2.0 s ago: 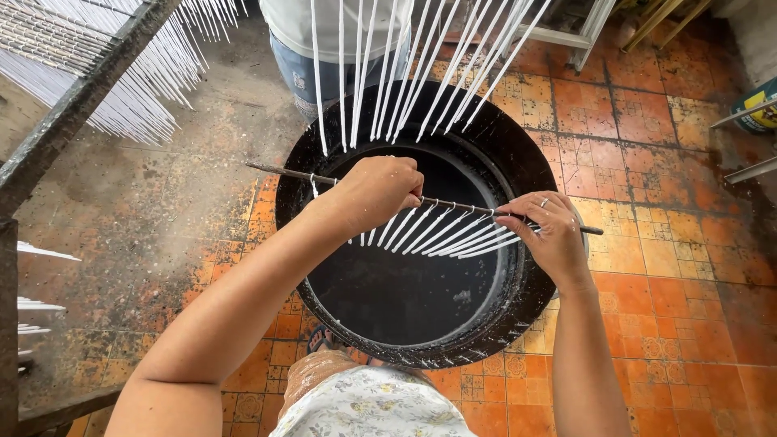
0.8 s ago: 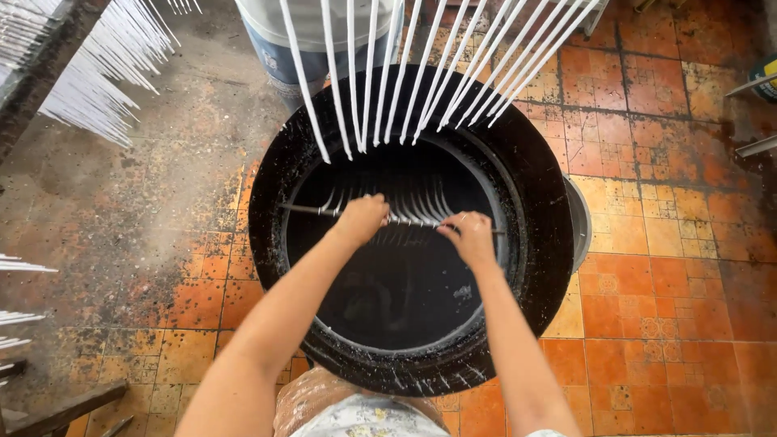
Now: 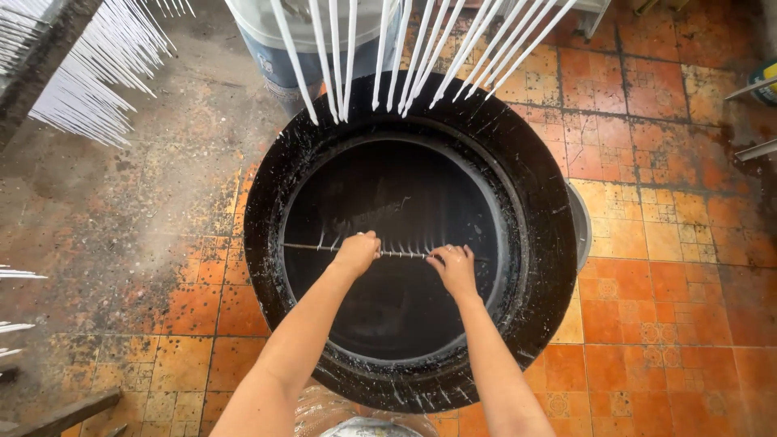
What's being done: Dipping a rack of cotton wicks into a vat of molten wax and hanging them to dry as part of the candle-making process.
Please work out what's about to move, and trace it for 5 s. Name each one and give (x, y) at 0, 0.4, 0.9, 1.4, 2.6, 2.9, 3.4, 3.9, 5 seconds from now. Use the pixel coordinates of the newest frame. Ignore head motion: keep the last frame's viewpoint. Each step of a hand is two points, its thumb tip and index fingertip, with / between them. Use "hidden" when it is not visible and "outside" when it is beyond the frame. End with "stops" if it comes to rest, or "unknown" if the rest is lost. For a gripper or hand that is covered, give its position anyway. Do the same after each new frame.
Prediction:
wooden rod with wax-coated wicks: (388, 252) (399, 219) (411, 219) (413, 239) (425, 251) (416, 200) (392, 226) (379, 260) (421, 217)
left hand: (377, 259)/(373, 254) (391, 225)/(384, 219) (397, 223)/(390, 221) (410, 250)/(406, 241) (395, 258)/(392, 246) (391, 202)/(386, 198) (377, 228)/(373, 223) (364, 260)/(363, 257) (395, 222)/(388, 219)
right hand: (429, 260)/(432, 258) (456, 227)/(461, 221) (492, 232)/(498, 224) (498, 253)/(504, 249) (511, 267)/(516, 260) (481, 212)/(490, 205) (441, 237)/(449, 234) (419, 269)/(425, 266) (507, 233)/(521, 226)

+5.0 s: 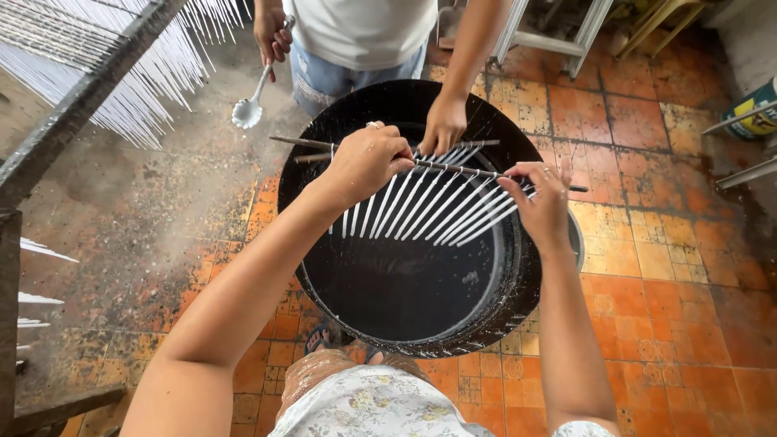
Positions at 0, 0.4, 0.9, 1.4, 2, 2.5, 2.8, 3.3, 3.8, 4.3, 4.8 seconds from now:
wooden rod with wax-coated wicks: (430, 165) (455, 153) (461, 180) (476, 175) outside outside outside outside outside outside outside
left hand: (411, 164)/(405, 162) (429, 154)/(419, 153) (442, 179)/(429, 178) (446, 181)/(434, 178) outside outside outside unknown
right hand: (498, 181)/(509, 177) (544, 168)/(559, 162) (576, 249)/(589, 242) (478, 272)/(475, 271) (297, 296)/(294, 304) (151, 309)/(152, 311) (213, 245)/(223, 245) (78, 184)/(91, 196) outside outside outside

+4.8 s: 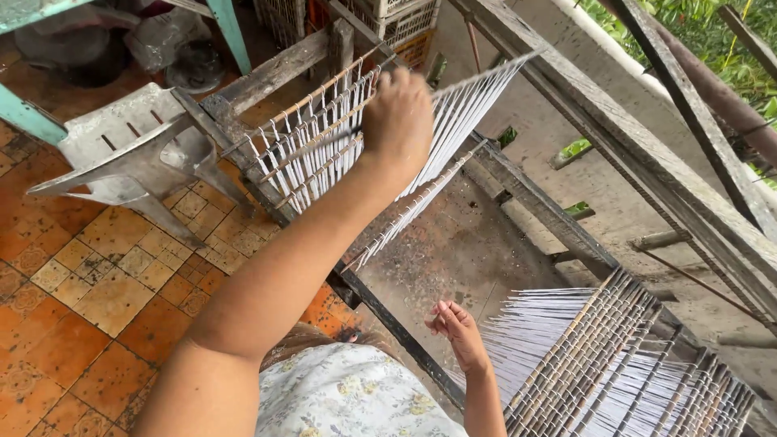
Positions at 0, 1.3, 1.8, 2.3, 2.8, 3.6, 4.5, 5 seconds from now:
wooden rod with wax-coated wicks: (413, 103) (391, 191) (399, 176) stops
left hand: (417, 106)/(417, 98) (381, 194)/(381, 197) (337, 181)/(337, 178) (298, 201)/(304, 205) (326, 210)/(333, 211) (336, 190)/(349, 188) (291, 160)/(303, 160) (306, 159)/(314, 159)
right hand: (441, 305)/(433, 314) (431, 314)/(423, 322) (439, 297)/(434, 305) (353, 228)/(360, 219) (323, 225)/(339, 207) (317, 229)/(340, 221) (319, 222)/(320, 228) (354, 239)/(360, 234)

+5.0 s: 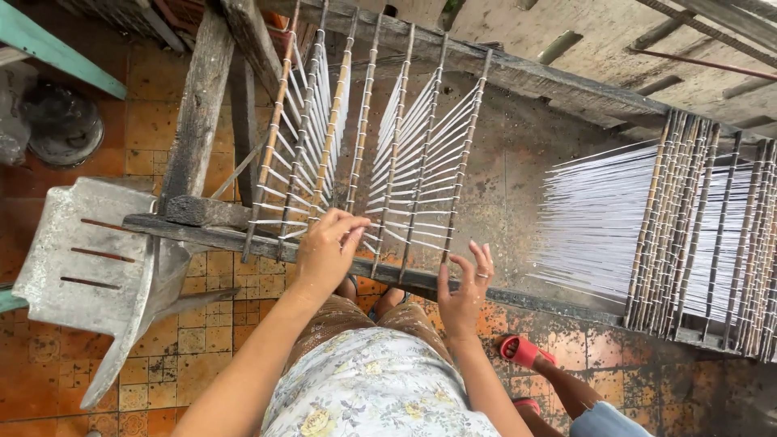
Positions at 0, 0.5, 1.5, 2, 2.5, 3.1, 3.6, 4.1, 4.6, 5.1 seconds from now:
wooden rod with wax-coated wicks: (464, 168) (483, 165) (526, 181) outside outside hidden hidden hidden outside outside
left hand: (361, 229)/(368, 224) (424, 207)/(423, 204) (510, 210)/(502, 209) (768, 166)/(756, 168) outside outside unknown
right hand: (444, 264)/(451, 258) (507, 256)/(515, 279) (521, 279)/(518, 270) (488, 391)/(487, 376) outside outside outside outside outside outside

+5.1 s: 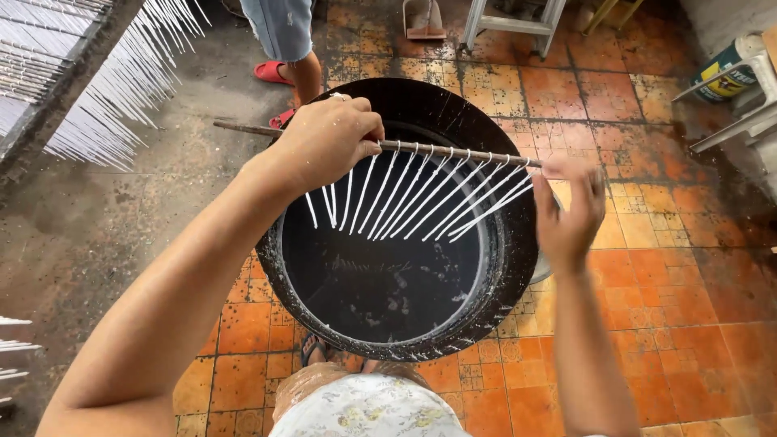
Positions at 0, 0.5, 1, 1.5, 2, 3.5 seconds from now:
wooden rod with wax-coated wicks: (395, 146) (408, 159) (419, 173) (428, 159) (431, 160) (419, 197)
left hand: (380, 146)/(370, 144) (377, 167)/(370, 162) (382, 180)/(381, 171) (390, 166)/(390, 155) (395, 162)/(394, 153) (341, 191)/(339, 182)
right hand: (535, 180)/(539, 175) (383, 215)/(392, 205) (396, 224)/(391, 222) (389, 246)/(386, 250) (402, 284)/(393, 280) (508, 215)/(503, 209)

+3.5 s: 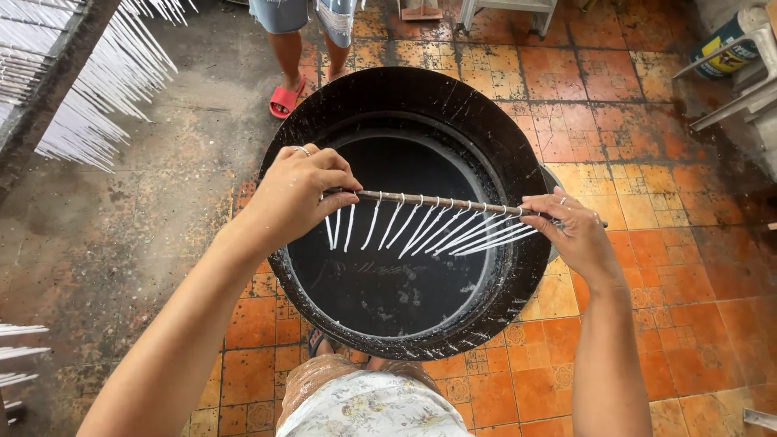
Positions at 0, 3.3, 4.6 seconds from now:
wooden rod with wax-coated wicks: (437, 202) (437, 219) (408, 239)
left hand: (358, 200)/(355, 190) (299, 227)/(303, 221) (298, 246)/(294, 230)
right hand: (528, 217)/(523, 210) (531, 411)/(526, 405) (507, 244)/(503, 237)

